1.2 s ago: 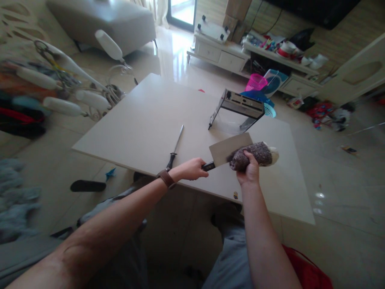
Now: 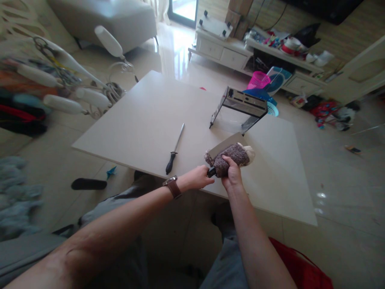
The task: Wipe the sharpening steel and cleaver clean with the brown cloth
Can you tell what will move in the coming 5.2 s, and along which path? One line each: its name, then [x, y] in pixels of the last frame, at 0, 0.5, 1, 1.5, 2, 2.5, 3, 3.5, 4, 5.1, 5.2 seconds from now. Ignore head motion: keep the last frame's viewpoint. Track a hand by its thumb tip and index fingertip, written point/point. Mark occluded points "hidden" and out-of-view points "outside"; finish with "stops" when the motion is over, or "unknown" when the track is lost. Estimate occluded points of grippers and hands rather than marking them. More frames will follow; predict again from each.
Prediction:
cleaver with black handle: [220, 149] [219, 146] [218, 145] [219, 142] [220, 140] [223, 140] [222, 142] [219, 147] [235, 162] [228, 156] [228, 157]
brown cloth: [232, 157] [231, 154] [229, 155] [227, 153] [228, 152] [231, 152] [233, 154] [229, 159] [272, 160] [260, 157] [263, 158]
left hand: [213, 181]/[207, 182] [214, 180]/[212, 180] [212, 178]/[210, 177] [212, 177]/[211, 177] [212, 177]/[214, 175] [212, 178]/[213, 176] [207, 174]/[207, 174] [207, 181]/[205, 180] [210, 192]/[208, 192] [205, 185]/[203, 184] [201, 183]/[200, 182]
right hand: [222, 156]/[225, 154] [219, 160]/[225, 154] [218, 159]/[222, 153] [217, 156]/[220, 151] [218, 156]/[220, 152] [217, 155]/[222, 151] [220, 158]/[224, 153] [219, 160]/[222, 156] [258, 158]/[261, 154] [248, 153]/[249, 151] [252, 153]/[254, 151]

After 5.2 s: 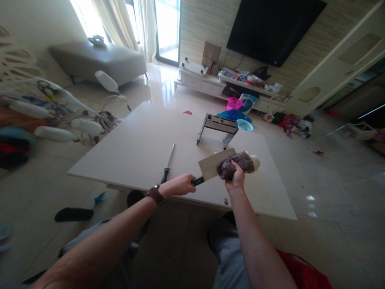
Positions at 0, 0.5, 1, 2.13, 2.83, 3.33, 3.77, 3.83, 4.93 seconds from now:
cleaver with black handle: [212, 165] [209, 163] [208, 152] [203, 156] [214, 157] [211, 167] [205, 151] [205, 149] [208, 153]
brown cloth: [239, 164] [243, 162] [224, 161] hidden [226, 164] [243, 164] [238, 163] [235, 162] [216, 163]
left hand: [193, 191]/[191, 190] [190, 186]/[185, 183] [196, 181]/[193, 180] [184, 182]/[182, 181] [199, 188]/[199, 189] [188, 190]/[188, 189] [192, 181]/[188, 180] [194, 180]/[189, 179] [198, 187]/[200, 188]
right hand: [230, 161]/[232, 159] [235, 159]/[238, 157] [221, 158]/[221, 156] unknown

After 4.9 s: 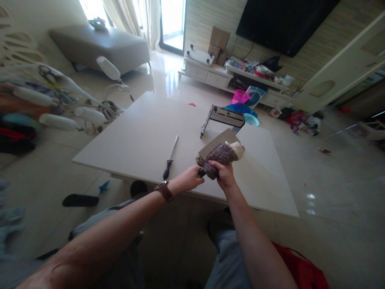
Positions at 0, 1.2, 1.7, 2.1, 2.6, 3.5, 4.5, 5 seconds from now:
cleaver with black handle: [212, 146] [217, 158] [213, 144] [213, 151] [212, 163] [213, 148] [211, 160] [199, 142]
brown cloth: [221, 157] [260, 161] [223, 156] [229, 159] [227, 159] [223, 158] [256, 164] hidden
left hand: [201, 180]/[203, 181] [193, 179]/[193, 180] [201, 177]/[201, 177] [197, 183]/[196, 184] [188, 186]/[188, 185] [199, 179]/[198, 180] [189, 184]/[188, 183] [193, 172]/[190, 171]
right hand: [208, 161]/[213, 155] [248, 155]/[250, 153] [215, 158]/[217, 154] [218, 159]/[221, 156] unknown

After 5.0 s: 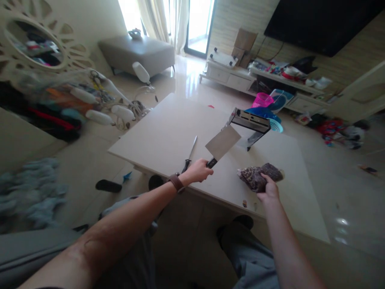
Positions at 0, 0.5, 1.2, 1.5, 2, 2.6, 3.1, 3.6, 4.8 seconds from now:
cleaver with black handle: [221, 144] [225, 150] [225, 150] [225, 151] stops
left hand: [212, 173]/[209, 173] [213, 177]/[211, 176] [213, 178]/[211, 177] [213, 178]/[211, 178] stops

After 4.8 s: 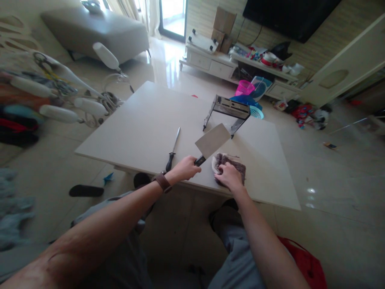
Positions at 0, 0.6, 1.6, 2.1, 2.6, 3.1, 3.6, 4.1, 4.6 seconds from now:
cleaver with black handle: [210, 142] [210, 140] [248, 128] [263, 98] [256, 94] [251, 95] [244, 94] [228, 118] [227, 119]
sharpening steel with black handle: [173, 149] [173, 149] [173, 149] [173, 149] [173, 149] [173, 149] [173, 149] [173, 152] [182, 145]
left hand: [199, 171]/[198, 171] [210, 171]/[208, 173] [200, 178]/[204, 168] [193, 174]/[195, 161] [191, 173]/[193, 157] [192, 174]/[193, 157] [194, 174]/[194, 157] [178, 171]/[175, 163] unknown
right hand: [216, 173]/[219, 169] [210, 159]/[204, 160] [266, 149]/[270, 145] [288, 93]/[288, 94] [265, 90]/[268, 85] [263, 86]/[266, 83] [254, 73]/[253, 75] [237, 101]/[237, 102] [249, 100]/[243, 92]

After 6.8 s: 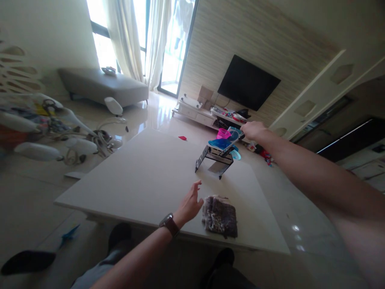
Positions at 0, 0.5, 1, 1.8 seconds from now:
sharpening steel with black handle: [235, 142] [237, 141] [236, 141] [227, 148]
right hand: [245, 135]/[244, 135] [248, 134]/[245, 133] [247, 132]/[244, 132] [229, 137]/[231, 137]

